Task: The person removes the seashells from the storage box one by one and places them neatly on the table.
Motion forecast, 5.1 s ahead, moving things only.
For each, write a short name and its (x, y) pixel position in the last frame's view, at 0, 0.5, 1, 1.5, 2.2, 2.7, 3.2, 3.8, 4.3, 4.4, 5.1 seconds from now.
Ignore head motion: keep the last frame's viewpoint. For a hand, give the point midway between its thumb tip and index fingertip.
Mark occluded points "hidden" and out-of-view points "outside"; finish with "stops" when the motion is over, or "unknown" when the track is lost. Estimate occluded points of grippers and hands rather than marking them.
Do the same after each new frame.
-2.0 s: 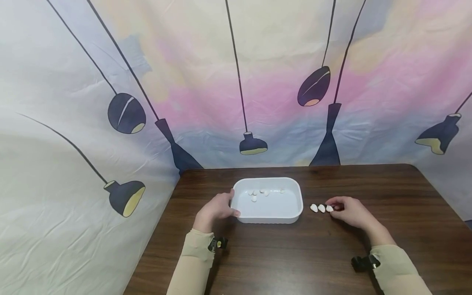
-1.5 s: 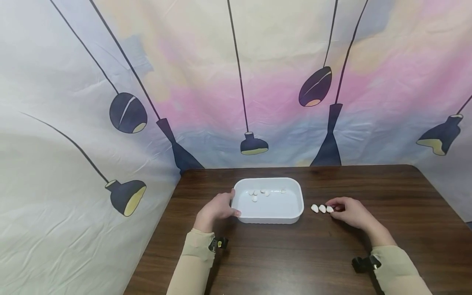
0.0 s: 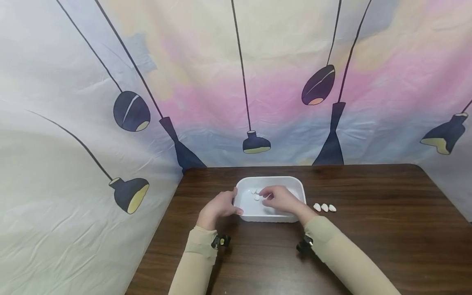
white seashell: (257, 197) (257, 197) (257, 199) (256, 200) (256, 201) (256, 200) (260, 194) (290, 186) (312, 193) (318, 195) (340, 207)
right hand: (256, 200) (251, 200) (251, 204) (249, 202) (248, 203) (249, 204) (253, 196) (283, 188) (306, 195) (312, 196) (334, 209)

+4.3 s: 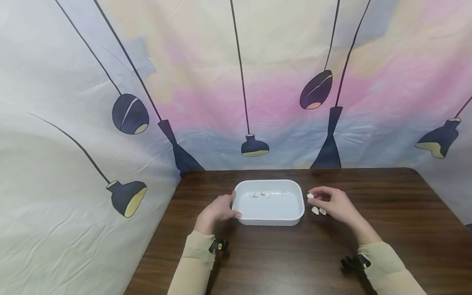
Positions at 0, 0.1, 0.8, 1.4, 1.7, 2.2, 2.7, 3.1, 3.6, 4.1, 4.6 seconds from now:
white seashell: (310, 196) (316, 197) (338, 209) stops
right hand: (304, 198) (310, 199) (332, 212) (331, 213) (330, 214) (332, 213) (308, 200) (276, 204) (263, 198) stops

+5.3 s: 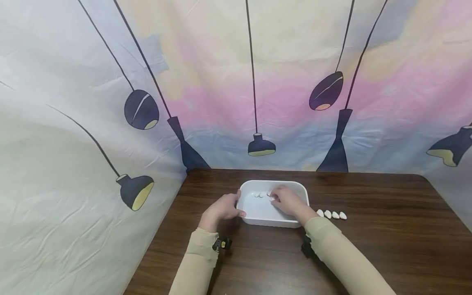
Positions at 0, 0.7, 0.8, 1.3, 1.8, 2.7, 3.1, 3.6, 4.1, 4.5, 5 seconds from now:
white seashell: (272, 197) (272, 197) (272, 197) (270, 191) (283, 187) (336, 201) (353, 210) (351, 215) stops
right hand: (266, 201) (266, 200) (266, 200) (263, 191) (276, 188) (330, 203) (346, 211) (344, 217) stops

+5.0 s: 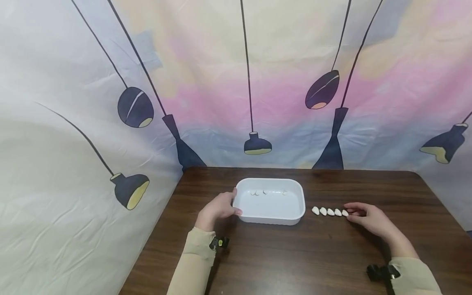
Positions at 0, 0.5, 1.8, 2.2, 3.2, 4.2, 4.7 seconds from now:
small white seashell: (284, 193) (284, 193) hidden (283, 193) (276, 196) (271, 198) (268, 200)
right hand: (341, 213) (341, 209) (274, 196) (271, 193) (264, 196) (266, 201) (262, 202)

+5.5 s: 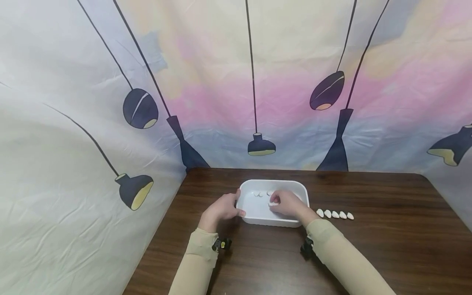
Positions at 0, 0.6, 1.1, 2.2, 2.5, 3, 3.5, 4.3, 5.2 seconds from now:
small white seashell: (274, 204) (272, 205) (272, 205) (336, 201) (353, 210) (358, 216) stops
right hand: (265, 206) (263, 208) (264, 208) (329, 202) (347, 211) (352, 216) stops

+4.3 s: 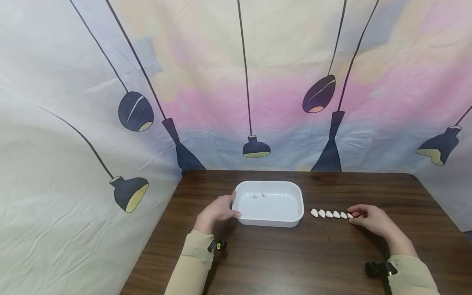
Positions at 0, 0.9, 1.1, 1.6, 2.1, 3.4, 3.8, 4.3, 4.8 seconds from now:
right hand: (344, 216) (345, 217) (345, 217) (345, 215) (289, 196) (259, 201) stops

